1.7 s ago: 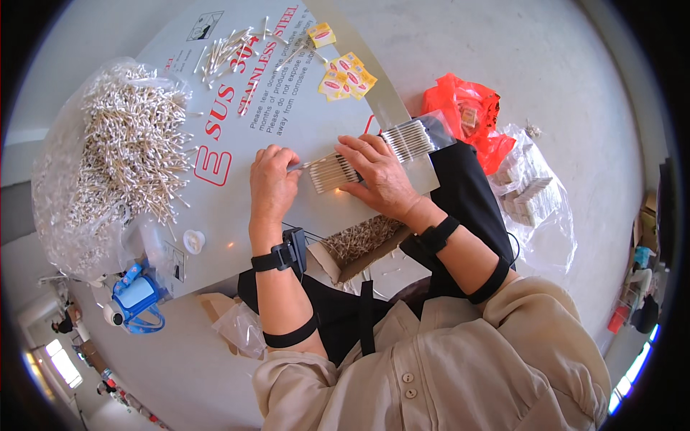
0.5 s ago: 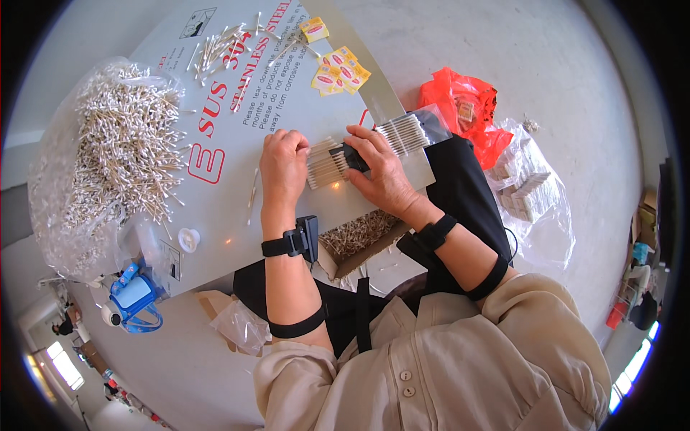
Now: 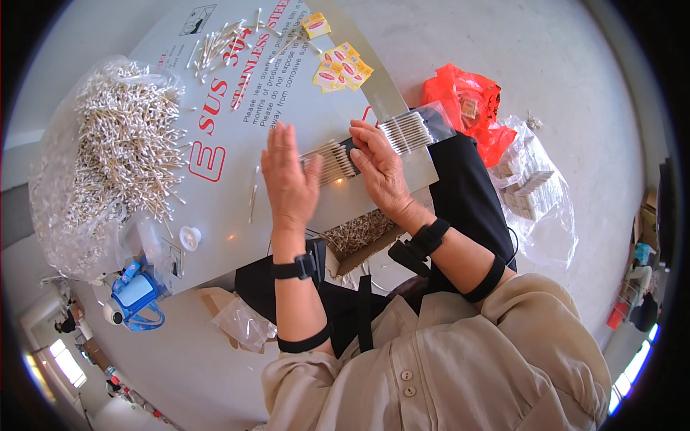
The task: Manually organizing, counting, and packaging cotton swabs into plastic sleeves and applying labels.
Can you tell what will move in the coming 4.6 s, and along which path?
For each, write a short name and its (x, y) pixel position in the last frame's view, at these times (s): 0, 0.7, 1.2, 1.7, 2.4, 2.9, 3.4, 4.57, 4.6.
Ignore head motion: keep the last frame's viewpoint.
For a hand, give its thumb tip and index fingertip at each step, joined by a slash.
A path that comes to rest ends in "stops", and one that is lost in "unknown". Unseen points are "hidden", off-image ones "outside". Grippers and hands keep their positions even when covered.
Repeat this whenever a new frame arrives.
single cotton swab: (324, 148) (320, 151) (318, 153) (321, 150) (326, 202) (332, 223) (336, 232) hidden hidden
left hand: (308, 155)/(286, 127) (335, 182)/(274, 160) (345, 188)/(291, 163) (347, 188)/(290, 164) (321, 208)/(313, 202) (319, 220)/(313, 220) (311, 230)/(319, 231) (267, 162)/(271, 148) (268, 159)/(272, 144)
right hand: (352, 155)/(350, 132) (340, 145)/(341, 142) (331, 146)/(335, 145) (338, 144)/(343, 140) (339, 200)/(338, 199) (341, 223)/(340, 224) (348, 227)/(344, 227) (370, 154)/(364, 136) (367, 151)/(361, 132)

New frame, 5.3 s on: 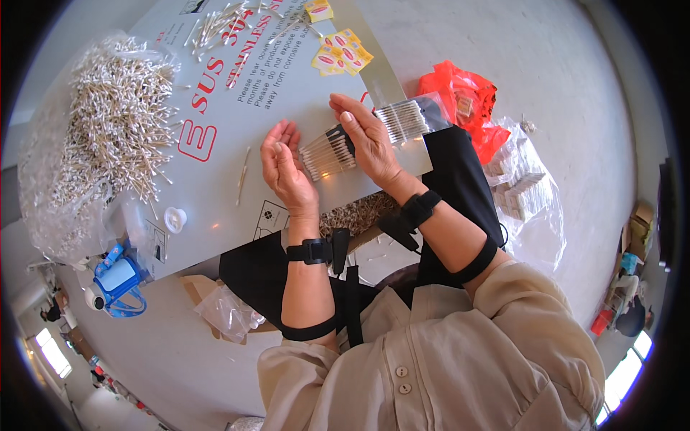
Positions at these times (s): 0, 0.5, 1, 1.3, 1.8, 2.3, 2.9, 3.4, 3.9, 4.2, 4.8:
single cotton swab: (241, 186) (241, 186) (242, 180) (293, 136) hidden hidden hidden hidden hidden hidden hidden
left hand: (275, 140)/(281, 122) (288, 151)/(273, 136) (241, 197)/(237, 197) (277, 148)/(277, 142) (296, 148)/(281, 129) (299, 153)/(273, 129) (357, 187)/(325, 139) stops
right hand: (346, 113)/(336, 97) (358, 121)/(346, 107) unknown

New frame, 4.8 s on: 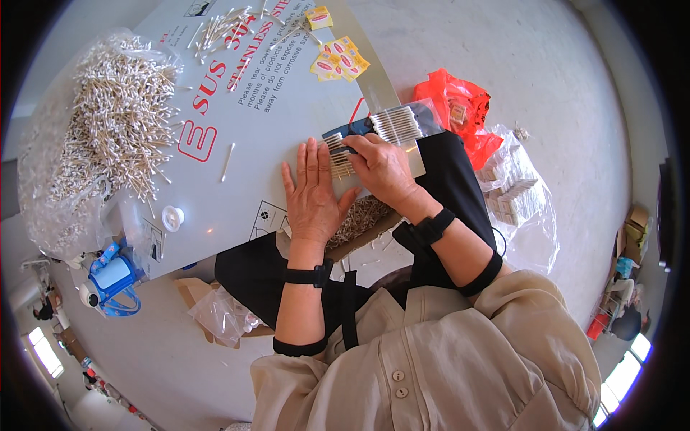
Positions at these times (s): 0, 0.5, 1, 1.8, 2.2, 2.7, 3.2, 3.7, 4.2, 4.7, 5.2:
row of aligned cotton swabs: (335, 157) (336, 156) (334, 151) (355, 141) (359, 139) (366, 138) (357, 138) (354, 141) (370, 137) stops
dark flat packing strip: (356, 129) (356, 129) (356, 129) (356, 129) (329, 142) (335, 139) (358, 140) (352, 142) (341, 146) (341, 145) (354, 143)
left hand: (351, 189)/(322, 144) (353, 185)/(321, 144) (349, 178)/(321, 140) (371, 168)/(344, 127) (376, 166)/(350, 125) (388, 159)/(360, 120) (339, 128)/(319, 104) (341, 127)/(321, 103) (360, 122)/(338, 99) (364, 115)/(344, 94) (312, 81)/(293, 77)
right hand: (355, 156)/(349, 142) (350, 170)/(339, 135) (350, 163)/(338, 134) (379, 154)/(388, 105) unknown

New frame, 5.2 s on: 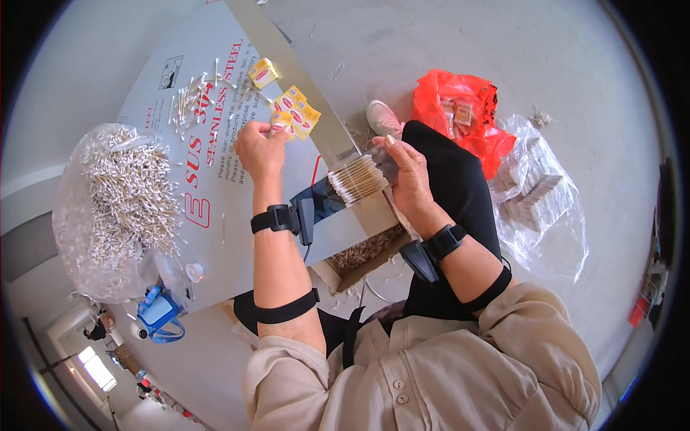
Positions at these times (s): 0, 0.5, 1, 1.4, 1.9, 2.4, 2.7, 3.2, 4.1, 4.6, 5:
dark flat packing strip: (322, 199) (319, 199) (328, 204) (317, 200) (319, 198) (329, 204) (331, 204) (332, 204) (336, 201) (299, 206) (321, 189)
yellow paper label: (282, 125) (279, 150) (324, 190) (285, 141) (295, 147) (327, 192) (333, 189) (339, 188) (349, 179) (356, 174) (358, 176)
left hand: (285, 130)/(266, 130) (273, 147)/(272, 153) (314, 182)/(314, 199) (271, 139)/(273, 142) (286, 151)/(284, 158) (315, 190)/(316, 200) (322, 188)/(323, 195) (329, 185)/(329, 193) (331, 176)/(328, 180) (335, 174)/(333, 179) (340, 182)/(307, 164)
right hand: (388, 138)/(376, 141) (362, 161)/(362, 158) (361, 157)/(362, 157) (362, 159)/(363, 158) (363, 157)/(363, 157) (362, 157)/(363, 156) (361, 156)/(362, 159) (359, 158)/(361, 158) (364, 153)/(363, 159) (364, 153)/(363, 159) (372, 147)/(370, 159)

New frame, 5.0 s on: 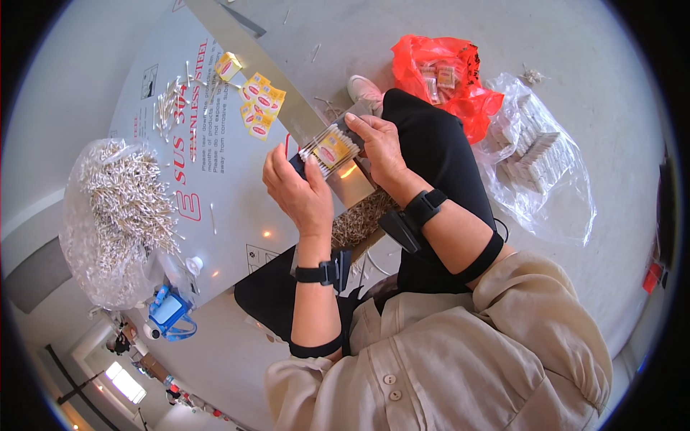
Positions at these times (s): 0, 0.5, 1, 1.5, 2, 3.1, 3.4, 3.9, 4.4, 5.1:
row of aligned cotton swabs: (327, 152) (330, 150) (330, 150) (328, 155) (332, 148) (332, 150) (346, 141) (336, 148) stops
clear plastic sleeve with cotton swabs: (336, 145) (338, 144) (340, 142) (337, 148) (342, 141) (342, 142) (354, 135) (344, 140) stops
dark flat packing strip: (299, 167) (283, 180) (281, 180) (281, 182) (281, 180) (284, 181) (311, 164) (303, 173) stops
yellow paper label: (332, 149) (334, 148) (335, 147) (333, 152) (337, 145) (340, 145) (351, 137) (340, 144) stops
handful of loose cotton swabs: hidden hidden hidden hidden hidden hidden hidden hidden (128, 192) (148, 189)
left hand: (315, 157)/(281, 144) (344, 167)/(291, 147) (348, 169)/(293, 150) (349, 170)/(297, 149) (348, 170)/(295, 151) (351, 169)/(299, 149) (306, 178)/(267, 167) (252, 203)/(245, 203) (148, 183)/(125, 188) (168, 201)/(156, 193)
right hand: (344, 119)/(344, 131) (341, 120)/(341, 131) (349, 121)/(352, 104) (347, 162)/(322, 131) (342, 116)/(365, 84) (335, 117)/(359, 109) (357, 102)/(375, 85) (279, 208)/(262, 194) stops

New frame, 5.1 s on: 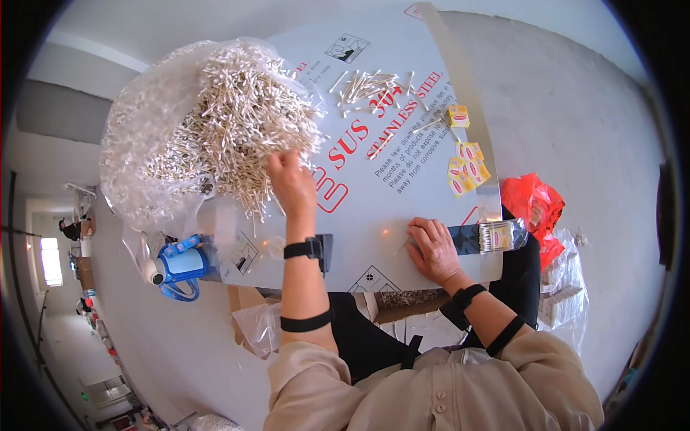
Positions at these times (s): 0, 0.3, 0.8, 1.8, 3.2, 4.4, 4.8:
single cotton swab: (407, 243) (407, 243) (407, 243) (407, 243) (395, 257) (388, 255) (388, 255)
handful of loose cotton swabs: (287, 140) (333, 159) (347, 160) (359, 166) stops
left hand: (296, 167)/(293, 150) (312, 186)/(306, 165) (355, 196)/(350, 176) (370, 224)/(369, 219) (365, 210)/(356, 207) (363, 235)/(362, 229) (353, 242)/(351, 237)
right hand: (413, 247)/(412, 233) (414, 248)/(414, 233) (414, 248)/(413, 232) (414, 248)/(414, 239) (416, 246)/(419, 246) (425, 226)/(427, 226) (425, 248)/(425, 242)

